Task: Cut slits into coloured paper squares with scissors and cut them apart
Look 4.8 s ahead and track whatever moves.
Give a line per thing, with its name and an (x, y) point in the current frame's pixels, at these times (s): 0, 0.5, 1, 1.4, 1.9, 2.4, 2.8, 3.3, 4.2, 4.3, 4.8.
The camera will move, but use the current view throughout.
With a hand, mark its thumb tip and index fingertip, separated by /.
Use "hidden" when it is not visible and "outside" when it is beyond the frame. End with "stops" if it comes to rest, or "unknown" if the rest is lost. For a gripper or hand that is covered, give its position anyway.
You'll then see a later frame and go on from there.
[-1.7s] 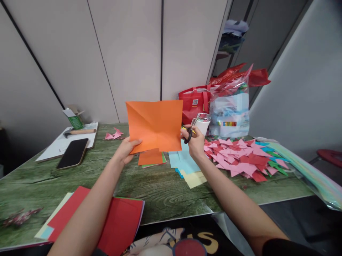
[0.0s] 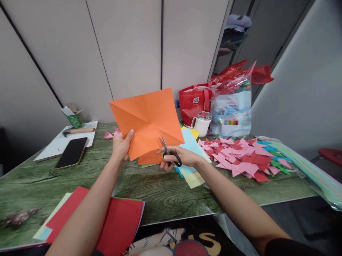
creased orange paper sheet: (148, 124) (151, 125) (154, 126) stops
left hand: (135, 130)/(135, 130) (139, 132)/(138, 132) (142, 135)/(141, 134) (142, 134)/(142, 134) (141, 134)/(141, 134) (141, 134)/(141, 134) (141, 134)/(141, 134) (142, 134)/(142, 135) stops
right hand: (165, 158)/(157, 153) (157, 159)/(157, 161) (156, 159)/(157, 157) (156, 160)/(158, 158) (156, 159)/(159, 158) (156, 159)/(159, 159) (156, 159)/(160, 159) (156, 161)/(157, 159) (158, 162)/(159, 156) stops

